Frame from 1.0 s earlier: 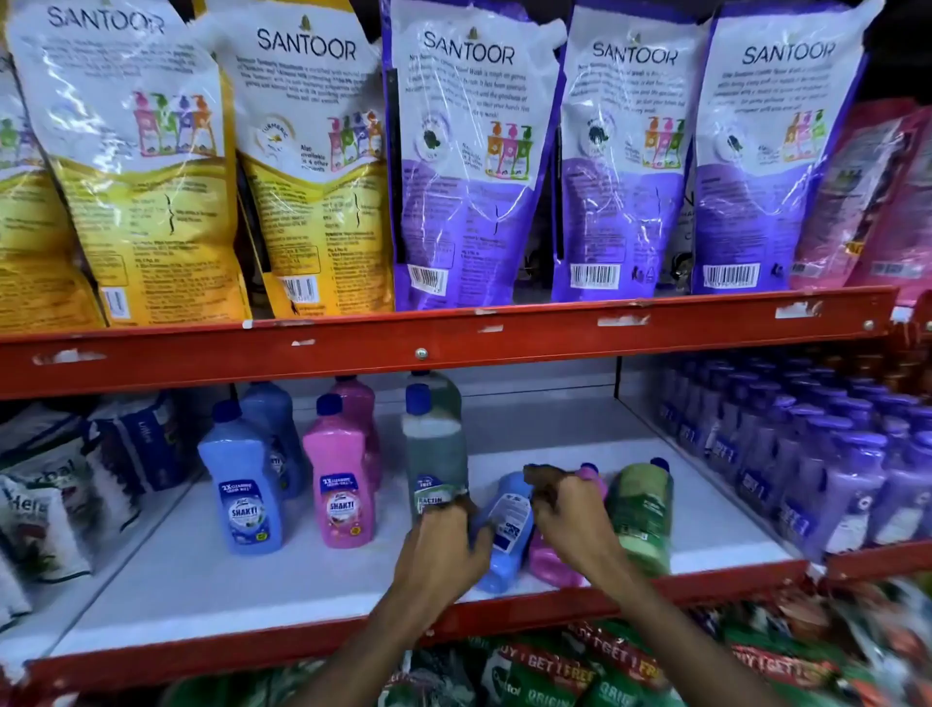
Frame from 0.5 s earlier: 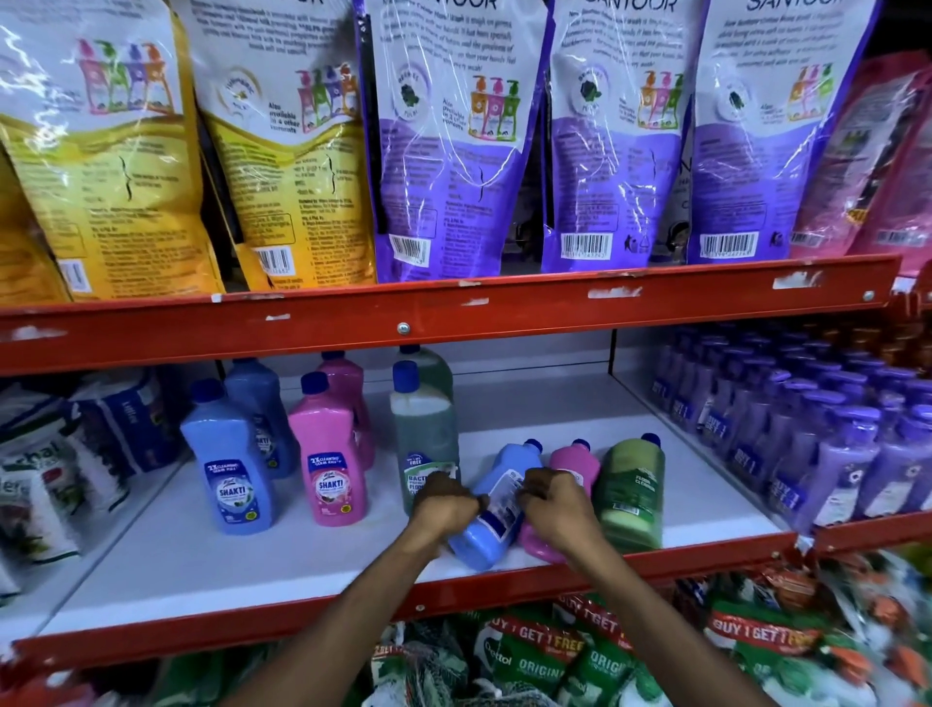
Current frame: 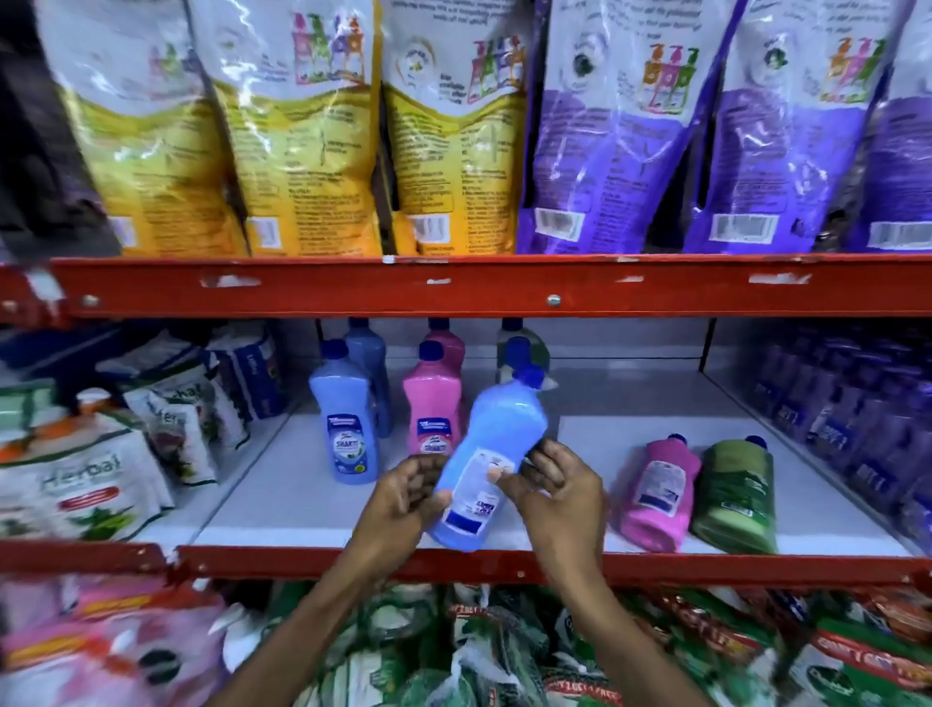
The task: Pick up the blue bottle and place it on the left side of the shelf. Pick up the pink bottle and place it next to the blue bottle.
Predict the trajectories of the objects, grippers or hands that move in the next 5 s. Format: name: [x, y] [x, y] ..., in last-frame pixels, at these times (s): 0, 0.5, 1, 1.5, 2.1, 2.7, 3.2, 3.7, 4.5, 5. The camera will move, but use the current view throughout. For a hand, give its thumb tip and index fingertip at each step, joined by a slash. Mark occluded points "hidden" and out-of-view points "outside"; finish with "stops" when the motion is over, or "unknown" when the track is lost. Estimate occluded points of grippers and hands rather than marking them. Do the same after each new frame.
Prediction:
blue Shakti cleaner bottle: [488, 461] [339, 448] [331, 451] [326, 460] [319, 465] stops
pink Shakti cleaner bottle: [660, 493] [660, 493] [660, 493] [660, 493] [660, 493] [660, 493] [640, 487] [461, 455] [433, 452] [431, 461]
left hand: [447, 496]/[451, 469] [315, 489]/[326, 457] [324, 497]/[303, 481] [325, 506]/[317, 470] [450, 525]/[434, 452] [651, 493]/[626, 506] [626, 496]/[614, 481] [440, 492]/[436, 458] [428, 500]/[400, 472] [430, 512]/[407, 482]
right hand: [494, 478]/[514, 443] [334, 460]/[359, 422] [353, 503]/[353, 463] [351, 497]/[347, 468] [515, 494]/[524, 420] [697, 542]/[690, 522] [666, 495]/[675, 476] [468, 485]/[474, 455] [455, 496]/[450, 456] [461, 503]/[448, 470]

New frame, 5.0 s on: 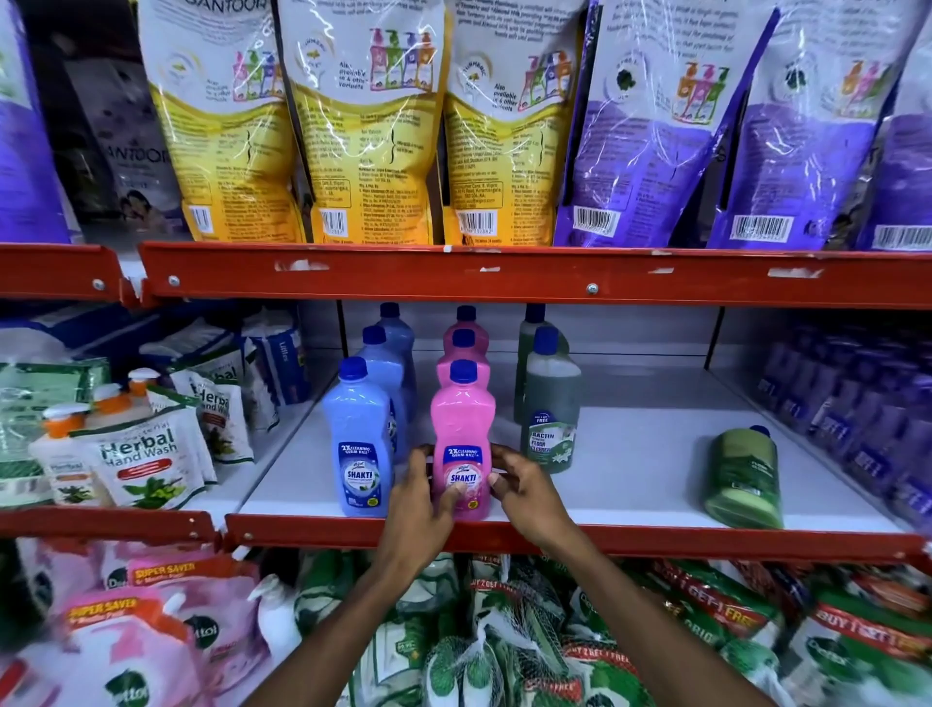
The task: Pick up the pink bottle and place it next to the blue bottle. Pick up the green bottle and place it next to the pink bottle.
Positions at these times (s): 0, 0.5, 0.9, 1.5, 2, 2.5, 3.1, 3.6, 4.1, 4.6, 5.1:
green cleaner bottle with blue cap: [744, 477] [744, 477] [744, 477] [709, 440] [568, 433] [555, 435] [562, 440] stops
left hand: [463, 486]/[441, 458] [598, 479]/[580, 407] [721, 470]/[689, 429] [692, 476]/[693, 428] [546, 475]/[539, 424] [535, 469]/[534, 454] [563, 484]/[540, 458] [521, 503]/[488, 471] [499, 497]/[441, 457] [410, 496]/[352, 473] [398, 489]/[334, 446]
right hand: [490, 479]/[477, 449] [646, 465]/[659, 403] [767, 477]/[799, 453] [727, 468]/[736, 438] [589, 467]/[594, 426] [569, 482]/[571, 434] [598, 476]/[580, 451] [565, 509]/[613, 451] [526, 493]/[585, 461] [472, 497]/[528, 440] [425, 481]/[485, 446]

